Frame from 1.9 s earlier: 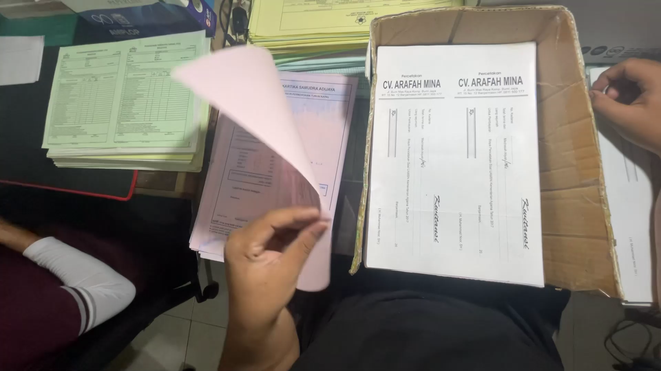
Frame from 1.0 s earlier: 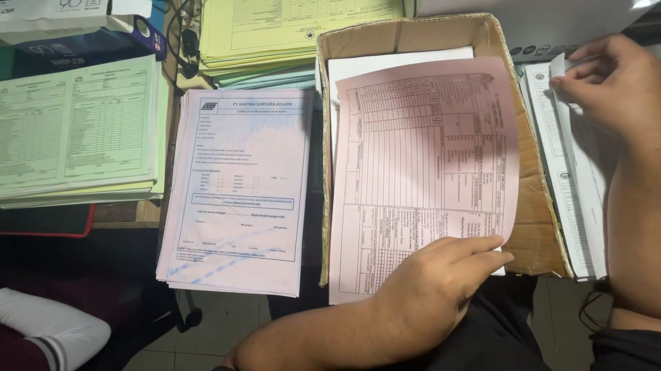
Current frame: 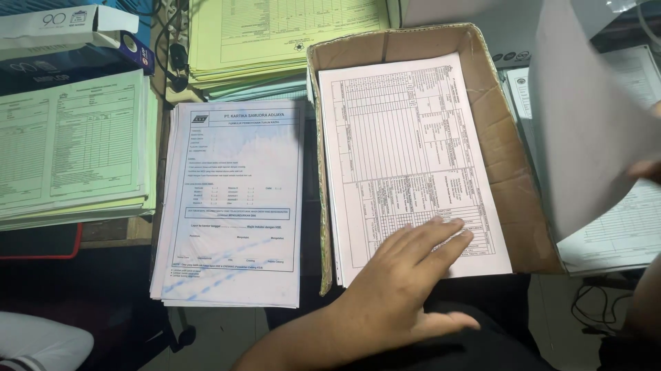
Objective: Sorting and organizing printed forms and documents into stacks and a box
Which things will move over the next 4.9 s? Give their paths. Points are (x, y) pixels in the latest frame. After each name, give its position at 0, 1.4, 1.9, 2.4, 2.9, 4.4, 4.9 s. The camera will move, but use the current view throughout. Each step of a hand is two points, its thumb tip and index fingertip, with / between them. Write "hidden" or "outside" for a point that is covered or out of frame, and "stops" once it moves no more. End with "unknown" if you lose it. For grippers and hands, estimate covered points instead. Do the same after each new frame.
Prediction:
pink form with black lined table: (411, 170) (374, 144) (374, 144) hidden hidden hidden hidden
white CV. Arafah Mina receipt sheet: (589, 124) (501, 168) (474, 147) (408, 165) stops
left hand: (469, 324)/(466, 234) (386, 296)/(394, 227) (426, 294)/(393, 232) (358, 326)/(331, 311) (370, 299)/(316, 215) (295, 223)/(284, 208) (294, 225)/(286, 208)
right hand: (616, 196)/(610, 212) (581, 115)/(581, 106) (532, 105)/(557, 48) (537, 165)/(549, 116) (543, 262)/(510, 179) (540, 176)/(564, 179) (544, 178)/(562, 178)

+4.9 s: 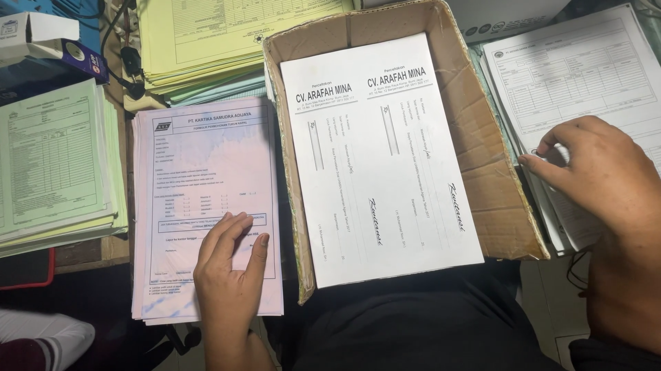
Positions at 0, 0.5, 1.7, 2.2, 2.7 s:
white two-part form with round logos: (578, 105) (578, 105) (587, 122) (586, 122) (577, 123)
right hand: (525, 160)/(544, 158) (521, 171)/(540, 157) (547, 153)/(568, 146) (547, 146)/(564, 139) (550, 145)/(550, 135)

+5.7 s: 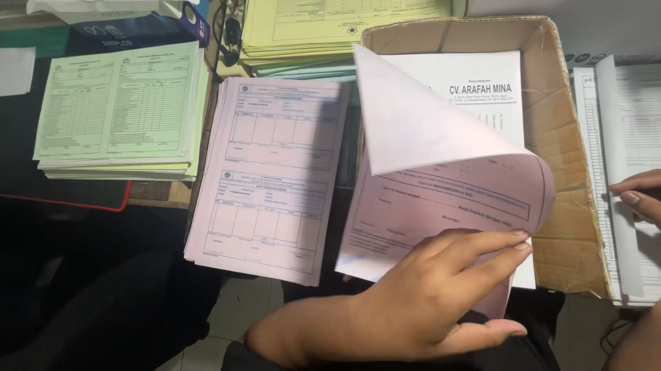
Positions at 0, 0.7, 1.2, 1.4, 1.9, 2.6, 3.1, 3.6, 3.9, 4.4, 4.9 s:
pink PT. Kartika form with blue print: (444, 191) (449, 168) (452, 166) (452, 166) (452, 166) (452, 166) hidden hidden hidden hidden hidden
white two-part form with round logos: (635, 165) (659, 163) (648, 170) (609, 176) (524, 202) (511, 193) (455, 173) stops
white checklist form: (594, 175) (594, 175) (594, 175) (594, 175) (594, 175) (594, 175) (594, 175) (594, 175) (594, 175) (594, 175) outside
left hand: (520, 330)/(524, 250) (461, 278)/(485, 248) (474, 285)/(480, 246) (492, 313)/(490, 233) (432, 227)/(412, 274) (402, 226)/(461, 214) outside/(422, 366) (329, 291)/(326, 283) (328, 214)/(318, 199) (341, 218)/(325, 194) (337, 224)/(318, 194)
right hand: (624, 193)/(613, 189) (642, 190)/(634, 187) outside/(659, 231) (607, 274)/(614, 244) (517, 348)/(490, 294) (628, 324)/(617, 270) (485, 296)/(453, 266) (487, 316)/(478, 265) (658, 172)/outside (599, 187)/(617, 191) (621, 189)/(630, 174)

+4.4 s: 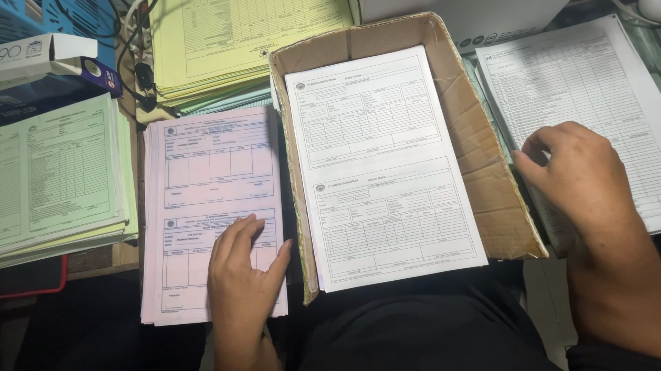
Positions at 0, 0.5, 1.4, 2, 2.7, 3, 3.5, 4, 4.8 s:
pink form with two blue tables: (215, 209) (215, 209) (243, 203) (280, 193) (314, 172) (342, 159) (386, 178) (148, 212) (206, 218)
pink form with black boxed sections: hidden hidden hidden hidden (359, 108) (404, 117) (427, 188) stops
white checklist form: (573, 108) (562, 118) (535, 125) (539, 125) (540, 124) (551, 124) (563, 126) (521, 147) (355, 198)
left hand: (286, 243)/(263, 223) (285, 249)/(258, 224) (251, 239)/(236, 237) (325, 267)/(302, 258) (385, 231)/(361, 229) (429, 202)/(405, 198) (409, 157)/(386, 147) (113, 317)/(111, 304) (148, 288)/(171, 264)
right hand: (517, 154)/(533, 154) (536, 150)/(541, 136) (529, 153)/(533, 139) (529, 153)/(535, 138) (527, 155)/(532, 138) (529, 156)/(532, 141) (544, 151)/(549, 134) (557, 180)/(540, 161) (377, 283)/(325, 213)

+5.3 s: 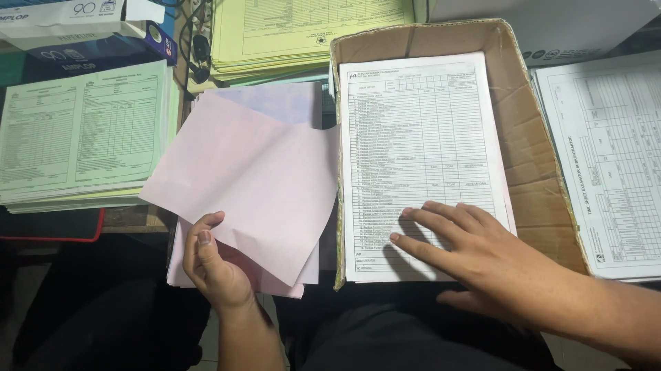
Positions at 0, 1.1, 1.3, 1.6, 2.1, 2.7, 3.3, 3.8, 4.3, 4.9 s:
pink form with two blue tables: (248, 185) (419, 179) (445, 170) (450, 174) (445, 163) stops
white checklist form: (423, 168) (474, 64) (474, 64) (474, 64) hidden hidden hidden hidden hidden hidden
white excavator time sheet: (609, 165) (609, 165) (609, 165) (609, 165) (609, 165) outside outside outside outside (657, 164)
left hand: (203, 237)/(220, 220) (517, 349)/(498, 258) (482, 359)/(481, 259) (449, 280)/(472, 269) (455, 285)/(450, 245) (452, 282)/(447, 242) (451, 283)/(448, 243) (451, 283)/(448, 245) (451, 284)/(447, 243) (488, 314)/(484, 243)
right hand: (443, 300)/(393, 238) (485, 301)/(471, 285) (504, 253)/(512, 252) (548, 258)/(524, 234) (591, 179)/(613, 141) (594, 179)/(599, 167) (614, 182)/(621, 166) (608, 178)/(637, 171) (619, 162)/(626, 164) (641, 268)/(647, 245)

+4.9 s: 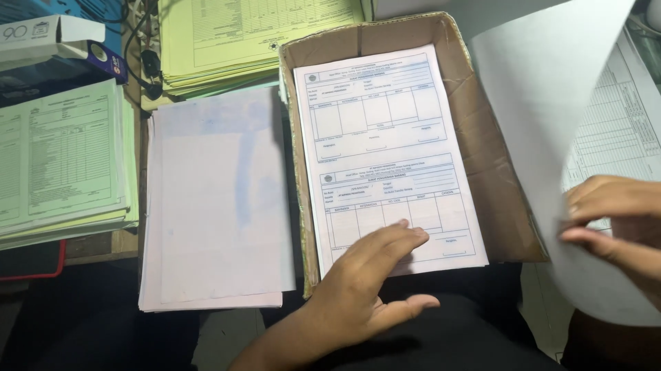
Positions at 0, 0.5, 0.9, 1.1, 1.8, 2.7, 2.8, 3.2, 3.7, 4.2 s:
white excavator time sheet: (553, 149) (437, 196) (434, 192) (442, 170) (378, 168) (374, 173) stops
white landscape table form: (615, 134) (615, 134) (615, 134) (615, 134) (615, 134) (615, 134) (615, 134) (615, 134) (568, 129) (535, 137)
blank pink sheet with blue smudges: (220, 196) (220, 196) (220, 196) (220, 196) (220, 196) (220, 196) (220, 196) (220, 196) (220, 196) (224, 213)
left hand: (436, 306)/(425, 238) (371, 222)/(399, 228) (353, 208)/(389, 207) (343, 217)/(407, 218) outside/(304, 346) (251, 320)/(306, 216) (221, 312)/(271, 217) (257, 248)/(238, 224) (265, 257)/(248, 226) (325, 299)/(288, 251)
right hand: (567, 242)/(569, 220) (492, 351)/(443, 291) (550, 281)/(508, 239) (577, 262)/(554, 213) (404, 276)/(370, 232) (543, 188)/(464, 144) (525, 185)/(472, 144) (492, 157)/(525, 132) (522, 152)/(521, 146) (525, 143)/(532, 127)

